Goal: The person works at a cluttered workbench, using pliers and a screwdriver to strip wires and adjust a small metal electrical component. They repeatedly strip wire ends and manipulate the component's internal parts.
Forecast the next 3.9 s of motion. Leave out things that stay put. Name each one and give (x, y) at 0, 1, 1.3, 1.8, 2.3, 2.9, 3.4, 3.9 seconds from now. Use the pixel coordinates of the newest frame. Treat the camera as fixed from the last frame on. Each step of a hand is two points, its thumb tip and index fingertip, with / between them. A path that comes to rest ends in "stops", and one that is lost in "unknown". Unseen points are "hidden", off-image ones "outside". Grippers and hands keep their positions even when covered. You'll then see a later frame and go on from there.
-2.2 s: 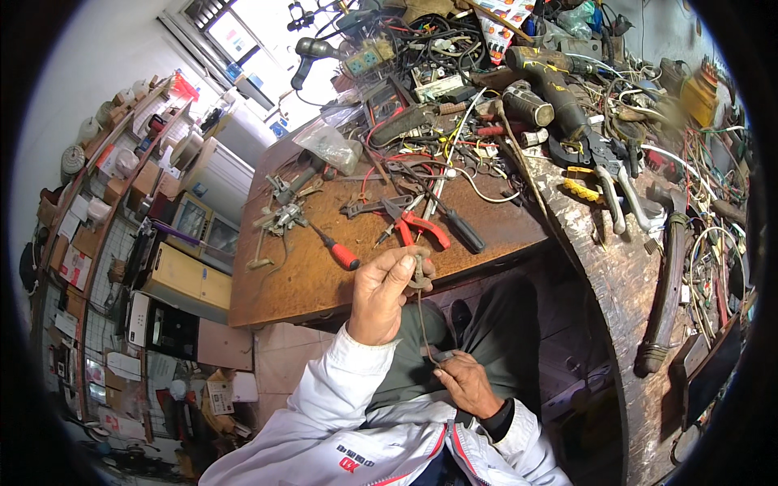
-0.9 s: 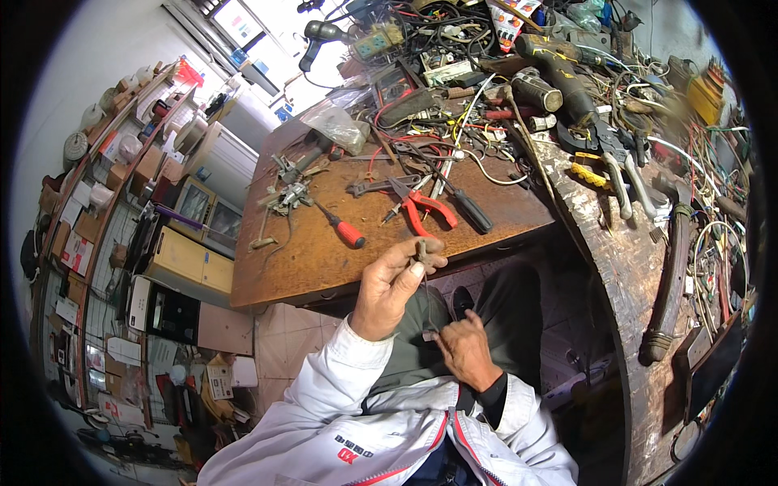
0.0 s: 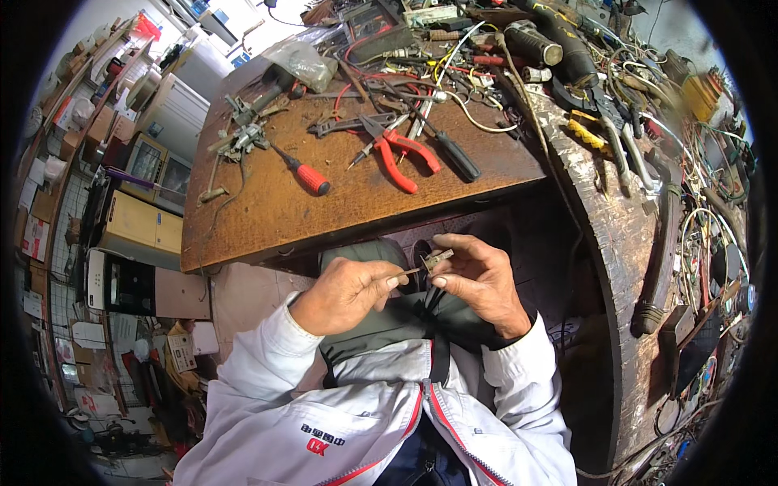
small metal component with wire lead: (435, 261) (418, 275) (421, 276) (420, 278) (422, 281) (411, 292) (393, 293) (342, 293)
left hand: (395, 279)/(403, 280) (379, 286)/(385, 295) (381, 285)/(386, 297) (380, 288)/(384, 296) (388, 290)/(392, 297) (414, 308)/(417, 293) (404, 303)/(398, 277) (354, 309)/(347, 285)
right hand: (437, 280)/(437, 238) (415, 291)/(408, 267) (414, 290)/(408, 267) (415, 293)/(407, 267) (418, 297)/(412, 271) (426, 277)/(440, 291) (394, 279)/(414, 298) (349, 266)/(380, 263)

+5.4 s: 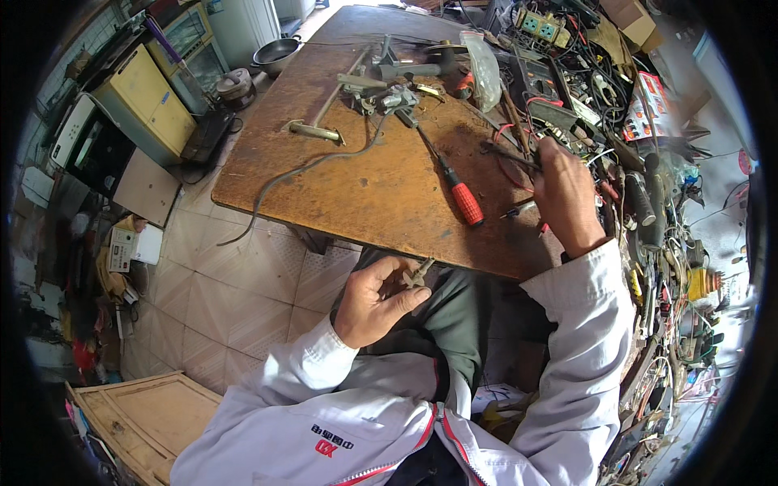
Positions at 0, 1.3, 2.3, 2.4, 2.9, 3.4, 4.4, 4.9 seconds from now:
small metal component with wire lead: (415, 277) (455, 305) (457, 314) (457, 316) (457, 318) (456, 319) (444, 322) (434, 325)
adjustable wrench: (513, 156) (471, 315) (465, 322) (464, 324) (464, 328) (463, 329) (456, 328) (443, 332)
left hand: (425, 294)/(418, 273) (460, 321)/(452, 303) (462, 329)/(460, 313) (464, 331)/(462, 316) (464, 335)/(463, 318) (460, 337)/(457, 319) (442, 330)/(432, 321) (433, 339)/(422, 334)
right hand: (545, 170)/(545, 160) (467, 331)/(479, 309) (468, 329)/(479, 317) (466, 330)/(478, 320) (465, 335)/(478, 321) (468, 335)/(481, 328) (466, 343)/(471, 331) (459, 349)/(462, 334)

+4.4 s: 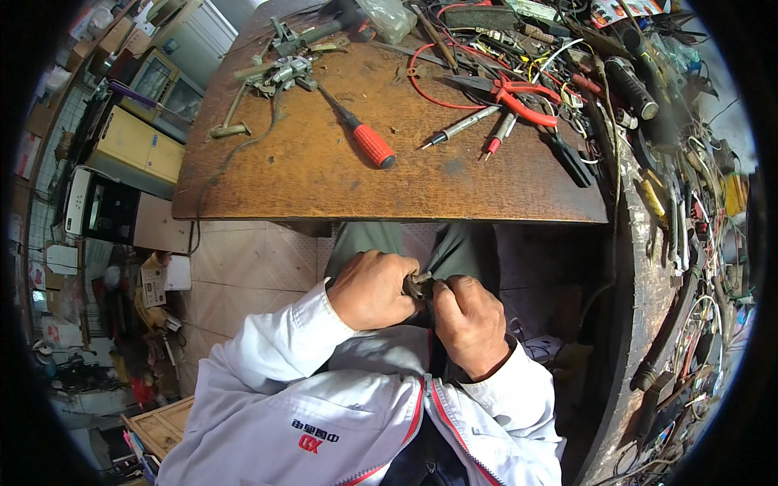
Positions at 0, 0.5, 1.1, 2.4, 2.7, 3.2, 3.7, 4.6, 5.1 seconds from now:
small metal component with wire lead: (415, 284) (407, 289) (403, 327) (407, 290) (412, 287) (413, 298) (418, 287) stops
adjustable wrench: (430, 289) (421, 295) (415, 313) (490, 149) stops
left hand: (413, 293)/(401, 285) (407, 304)/(395, 301) (394, 365)/(374, 352) (418, 307)/(408, 282) (422, 302)/(413, 288) (413, 298)/(414, 313) (427, 303)/(418, 291) (428, 303)/(416, 293) (429, 297)/(420, 285)
right hand: (441, 306)/(440, 290) (437, 312)/(436, 295) (431, 323)/(425, 303) (417, 277)/(426, 291) (418, 278)/(423, 289) (418, 289)/(424, 297) (423, 284)/(428, 292) (429, 278)/(432, 288) (431, 276)/(434, 288)

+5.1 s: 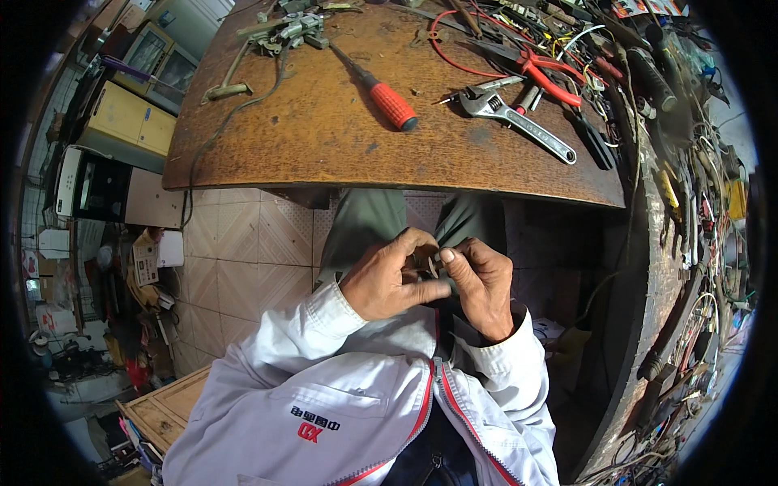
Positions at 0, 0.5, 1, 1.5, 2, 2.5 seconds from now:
small metal component with wire lead: (435, 262) (432, 265) (407, 266) (389, 263) (371, 259) (374, 264)
left hand: (442, 274)/(431, 261) (437, 284)/(430, 264) (409, 278)/(408, 267) (390, 271)/(394, 254) (381, 271)/(382, 250) (387, 287)/(386, 262)
right hand: (445, 252)/(446, 265) (455, 248)/(454, 263) (513, 236)/(505, 259) (574, 232)/(560, 260) (596, 232)/(578, 255) (621, 211)/(603, 231)

